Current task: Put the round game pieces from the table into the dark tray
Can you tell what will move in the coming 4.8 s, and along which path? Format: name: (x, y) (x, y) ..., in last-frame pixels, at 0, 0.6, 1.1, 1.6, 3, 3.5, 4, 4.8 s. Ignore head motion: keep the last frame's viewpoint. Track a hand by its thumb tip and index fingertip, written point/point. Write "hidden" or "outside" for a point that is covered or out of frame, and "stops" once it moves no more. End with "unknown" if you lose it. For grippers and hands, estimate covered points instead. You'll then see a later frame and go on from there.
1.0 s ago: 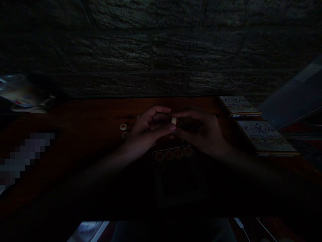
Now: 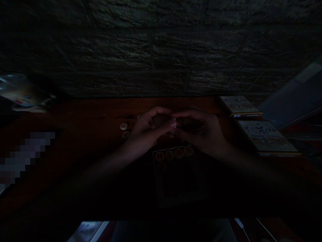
left hand: (180, 121)/(174, 115) (180, 123)/(175, 115) (181, 130)/(174, 113) (177, 122)/(171, 113) (179, 123)/(177, 116) (178, 120)/(175, 114) stops
right hand: (171, 132)/(171, 118) (172, 131)/(171, 119) (172, 132)/(172, 120) (170, 132)/(173, 117) (173, 122)/(176, 121) (173, 125)/(173, 118) (170, 131)/(172, 120) (170, 132)/(173, 121)

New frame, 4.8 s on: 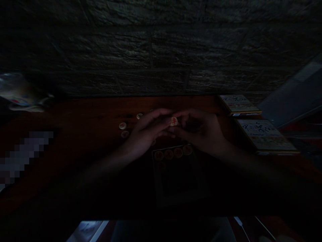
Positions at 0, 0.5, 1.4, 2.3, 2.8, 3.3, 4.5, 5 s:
round wooden game piece with red character: (174, 121) (171, 123) (175, 126) hidden hidden (160, 166) stops
left hand: (176, 119)/(178, 116) (172, 118)/(175, 114) (167, 118)/(174, 116) (165, 116)/(170, 115) (165, 117)/(169, 114) (142, 98)/(148, 97) (131, 115)/(136, 116) (137, 126)/(143, 124)
right hand: (170, 131)/(172, 120) (171, 132)/(171, 123) (175, 135)/(173, 128) (176, 167)/(160, 160) (172, 163)/(163, 165) (181, 137)/(179, 139) (177, 116)/(173, 119) (177, 117)/(173, 121)

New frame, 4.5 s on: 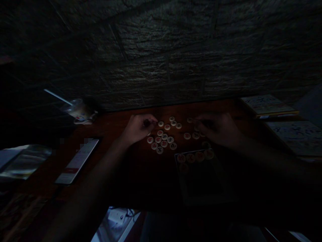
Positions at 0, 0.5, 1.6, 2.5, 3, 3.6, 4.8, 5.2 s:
round wooden game piece with red character: (160, 133) (162, 132) (181, 120) (191, 125) (191, 124) (190, 127) (189, 125) (189, 125)
left hand: (154, 123)/(158, 124) (160, 133)/(164, 131) (183, 117)/(183, 118) (190, 125)/(192, 120) (193, 127)/(194, 123) (194, 124)/(192, 123) (194, 123)/(193, 120) (193, 121)/(192, 120)
right hand: (196, 122)/(192, 124) (196, 123)/(192, 126) (192, 121)/(192, 129) (188, 126)/(190, 131) (190, 123)/(191, 131) (188, 125)/(192, 131) (187, 128)/(190, 128) (187, 131)/(192, 120)

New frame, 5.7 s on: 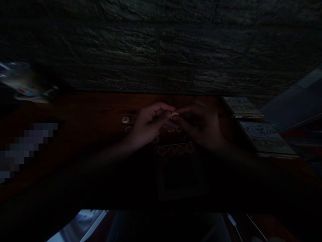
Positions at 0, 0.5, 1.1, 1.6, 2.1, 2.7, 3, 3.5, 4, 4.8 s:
right hand: (174, 118)/(175, 115) (175, 118)/(174, 112) (173, 122)/(172, 111) (174, 120)/(171, 107) (179, 116)/(171, 102) (175, 119)/(171, 103) (175, 119)/(171, 103) (176, 113)/(173, 107) (177, 113)/(171, 106) (171, 123)/(171, 109)

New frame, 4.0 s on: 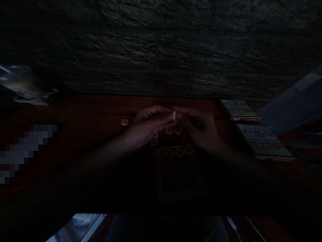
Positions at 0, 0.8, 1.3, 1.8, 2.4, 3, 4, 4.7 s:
left hand: (174, 114)/(172, 112) (176, 115)/(174, 113) (175, 117)/(174, 109) (179, 120)/(176, 111) (173, 112)/(175, 113) (176, 117)/(172, 112) (174, 116)/(170, 112) (172, 113)/(170, 111)
right hand: (176, 116)/(170, 109) (170, 125)/(170, 111) (174, 119)/(170, 108) (175, 116)/(172, 112) (170, 122)/(171, 114) (169, 127)/(170, 116) (171, 126)/(170, 116) (173, 123)/(173, 115)

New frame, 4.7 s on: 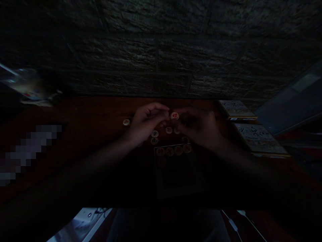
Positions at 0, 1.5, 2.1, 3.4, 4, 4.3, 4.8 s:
round wooden game piece with red character: (175, 116) hidden hidden hidden (172, 161) stops
left hand: (172, 113)/(169, 111) (166, 184)/(169, 170) (157, 195)/(165, 179) (159, 165)/(166, 170) (125, 108)/(127, 110) (125, 110)/(128, 109) (141, 117)/(142, 114)
right hand: (173, 122)/(172, 115) (181, 167)/(167, 172) (181, 167)/(166, 170) (182, 160)/(167, 164) (194, 121)/(190, 125) stops

